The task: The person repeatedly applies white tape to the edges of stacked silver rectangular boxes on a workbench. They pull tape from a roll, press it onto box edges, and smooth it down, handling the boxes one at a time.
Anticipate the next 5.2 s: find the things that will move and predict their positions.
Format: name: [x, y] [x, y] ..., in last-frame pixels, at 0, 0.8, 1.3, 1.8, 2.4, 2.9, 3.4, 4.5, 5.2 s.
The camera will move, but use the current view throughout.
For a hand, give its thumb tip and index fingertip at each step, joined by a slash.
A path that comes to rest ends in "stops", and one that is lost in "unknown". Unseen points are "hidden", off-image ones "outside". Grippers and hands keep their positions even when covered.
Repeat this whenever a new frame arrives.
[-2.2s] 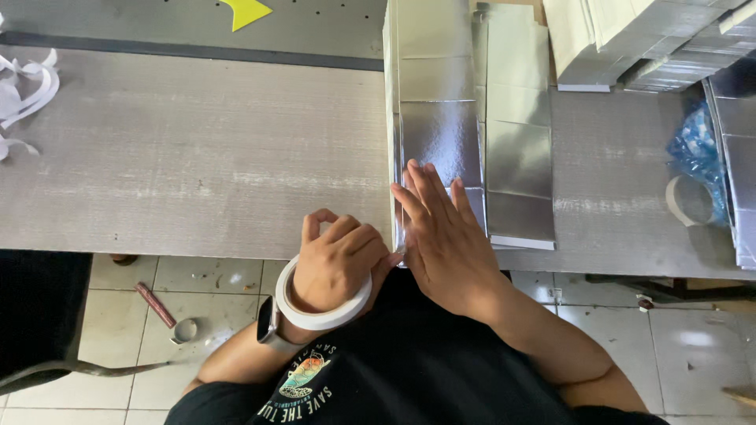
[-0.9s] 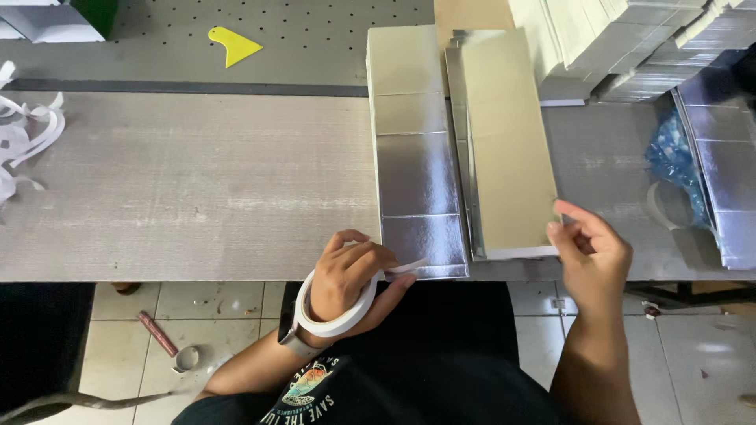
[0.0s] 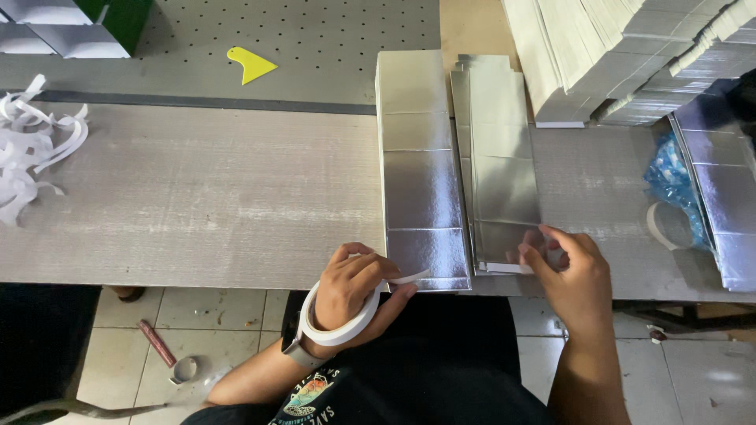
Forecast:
white tape roll: [338, 328] [340, 326] [344, 331] [343, 332] [342, 331] [340, 333] [338, 341] [332, 326] [330, 303]
left hand: [413, 285]/[396, 278] [413, 283]/[396, 280] [422, 295]/[403, 286] [418, 293]/[399, 285] [420, 293]/[403, 286] [419, 297]/[402, 289] [421, 313]/[407, 301] [409, 300]/[390, 281] [390, 263]/[373, 246]
right hand: [524, 250]/[541, 229] [473, 266]/[520, 214] [474, 268]/[516, 220] [474, 266]/[511, 222] [477, 267]/[504, 230] [490, 255]/[519, 226] [499, 268]/[500, 265] [452, 270]/[447, 261] [462, 257]/[462, 221]

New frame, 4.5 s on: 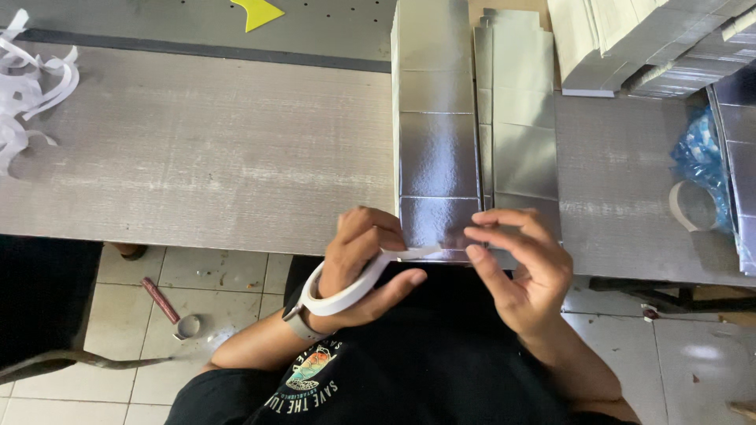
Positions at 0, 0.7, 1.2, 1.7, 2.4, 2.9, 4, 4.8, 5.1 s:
white tape roll: [344, 297] [340, 274] [348, 275] [350, 286] [346, 258] [345, 263] [345, 263] [338, 260] [331, 271]
left hand: [426, 275]/[405, 255] [405, 235]/[387, 216] [420, 246]/[400, 215] [432, 261]/[410, 232] [419, 240]/[418, 232] [413, 239]/[411, 238] [411, 241]/[409, 241] [405, 245]/[408, 238] [397, 241]/[383, 247]
right hand: [470, 245]/[466, 236] [481, 232]/[485, 193] [477, 245]/[501, 188] [481, 231]/[497, 189] [486, 229]/[500, 245] [476, 233]/[494, 248] [470, 234]/[495, 248] [416, 234]/[399, 184] [414, 237]/[399, 184]

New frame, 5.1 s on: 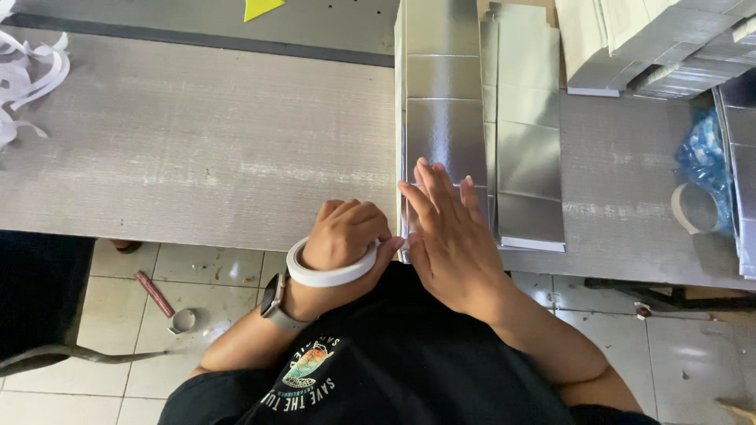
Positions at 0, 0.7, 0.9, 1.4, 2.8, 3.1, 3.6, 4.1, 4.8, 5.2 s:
white tape roll: [331, 270] [307, 315] [328, 312] [333, 303] [337, 276] [336, 280] [354, 293] [341, 266] stops
flat silver box blank: [445, 120] [445, 120] [445, 120] [527, 131] stops
flat silver box blank: hidden hidden hidden [443, 126] [458, 120] [451, 122] stops
left hand: [399, 241]/[384, 246] [402, 291]/[383, 277] [424, 295]/[405, 282] [424, 286]/[405, 270] [413, 245]/[396, 223] [422, 254]/[400, 230] [444, 288]/[439, 259] [416, 242]/[413, 239] [412, 245]/[407, 244] [411, 247]/[408, 244]
right hand: [415, 236]/[401, 182] [430, 226]/[440, 180] [468, 217]/[511, 167] [556, 211]/[567, 215] [484, 247]/[514, 188] [464, 249]/[495, 191] [465, 266]/[470, 271] [486, 239]/[501, 254] [477, 238]/[497, 253] [477, 240]/[498, 255]

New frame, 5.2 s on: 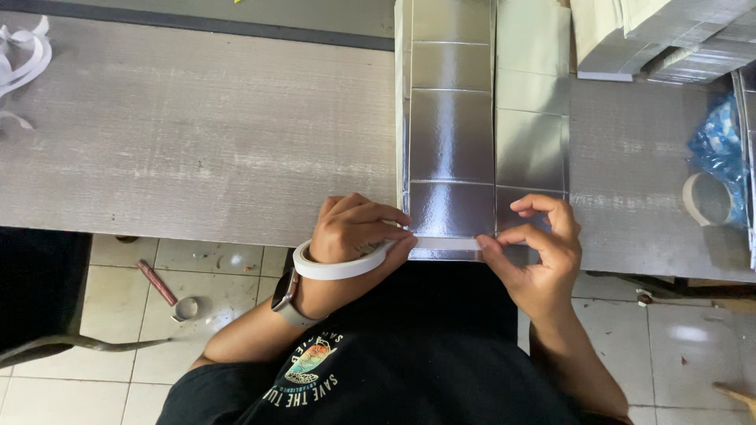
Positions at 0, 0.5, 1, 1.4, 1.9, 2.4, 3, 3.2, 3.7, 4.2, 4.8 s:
white tape roll: [339, 267] [343, 272] [332, 269] [325, 303] [325, 317] [330, 308] [352, 323] [356, 322] [347, 317] [330, 299] [339, 277]
flat silver box blank: [452, 114] [452, 114] [452, 114] [452, 114] [452, 114] [530, 120] [543, 122] stops
flat silver box blank: hidden hidden hidden hidden hidden [445, 115] [445, 115] [445, 115] [445, 115] [445, 115] [504, 108]
left hand: [411, 243]/[408, 240] [414, 243]/[407, 242] [405, 246]/[405, 230] [399, 249]/[389, 251] [420, 291]/[403, 278] [425, 280]/[404, 270] [449, 313]/[443, 290] [453, 316]/[446, 292] [442, 308]/[434, 274] [409, 251]/[401, 237] [424, 242]/[406, 206]
right hand: [479, 234]/[501, 249] [483, 232]/[530, 199] [419, 237]/[409, 172] [415, 234]/[401, 174] [456, 220]/[530, 141] [535, 220]/[555, 185] [473, 313]/[478, 291] [460, 304]/[469, 295] [455, 295]/[462, 273] [441, 258]/[455, 229] [493, 243]/[537, 187]

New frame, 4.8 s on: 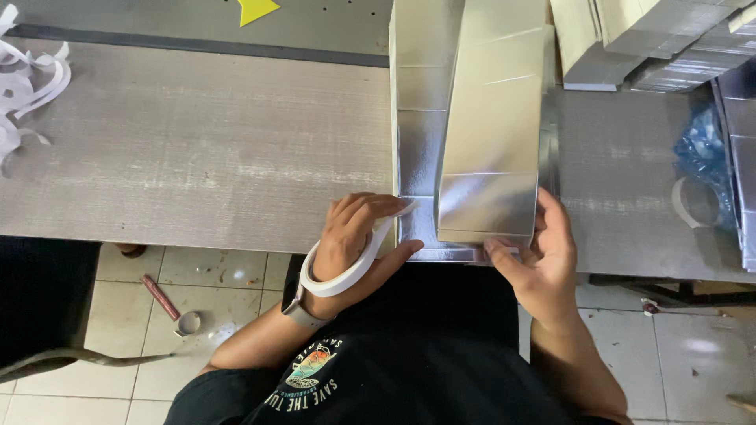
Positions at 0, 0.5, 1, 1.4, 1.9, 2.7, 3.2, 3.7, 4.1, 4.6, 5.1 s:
white tape roll: [340, 277] [345, 279] [346, 277] [349, 273] [350, 286] [363, 287] [345, 271] [332, 272] stops
flat silver box blank: [494, 118] [470, 121] [440, 125] [444, 124] [437, 127] stops
left hand: [421, 244]/[403, 210] [424, 250]/[405, 212] [424, 250]/[403, 213] [424, 246]/[404, 208] [440, 268]/[420, 226] [451, 314]/[451, 251] [425, 264]/[415, 233] [401, 242]/[401, 244] [400, 245]/[398, 247] stops
right hand: [489, 246]/[529, 192] [479, 250]/[529, 179] [454, 259]/[492, 198] [459, 253]/[491, 202] [478, 233]/[488, 207] [473, 263]/[475, 264] [496, 237]/[505, 253] [476, 237]/[488, 255] [475, 235]/[487, 252] [474, 237]/[486, 254] [478, 238]/[511, 252]

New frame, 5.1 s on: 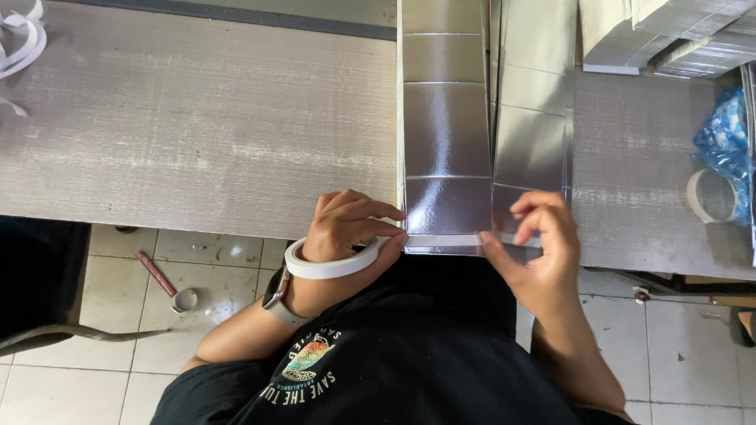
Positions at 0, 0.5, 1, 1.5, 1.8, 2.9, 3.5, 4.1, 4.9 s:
white tape roll: [331, 264] [332, 267] [325, 301] [323, 310] [331, 301] [330, 293] [337, 272] [338, 274] [342, 256]
flat silver box blank: [446, 109] [446, 109] [446, 109] [446, 109] [501, 104] [536, 111] stops
flat silver box blank: hidden hidden hidden hidden [431, 107] [450, 109] [504, 108] [453, 105] [457, 104]
left hand: [403, 238]/[401, 238] [405, 237]/[400, 240] [403, 238]/[386, 243] [423, 291]/[403, 269] [429, 278]/[410, 266] [409, 246]/[399, 228] [424, 238]/[403, 205] [424, 239]/[405, 204] [430, 267]/[426, 204]
right hand: [486, 228]/[520, 244] [412, 231]/[406, 183] [414, 228]/[392, 179] [438, 214]/[496, 140] [512, 207]/[566, 157] [472, 239]/[477, 209] [493, 238]/[551, 170] [473, 235]/[474, 180] [507, 232]/[508, 240]

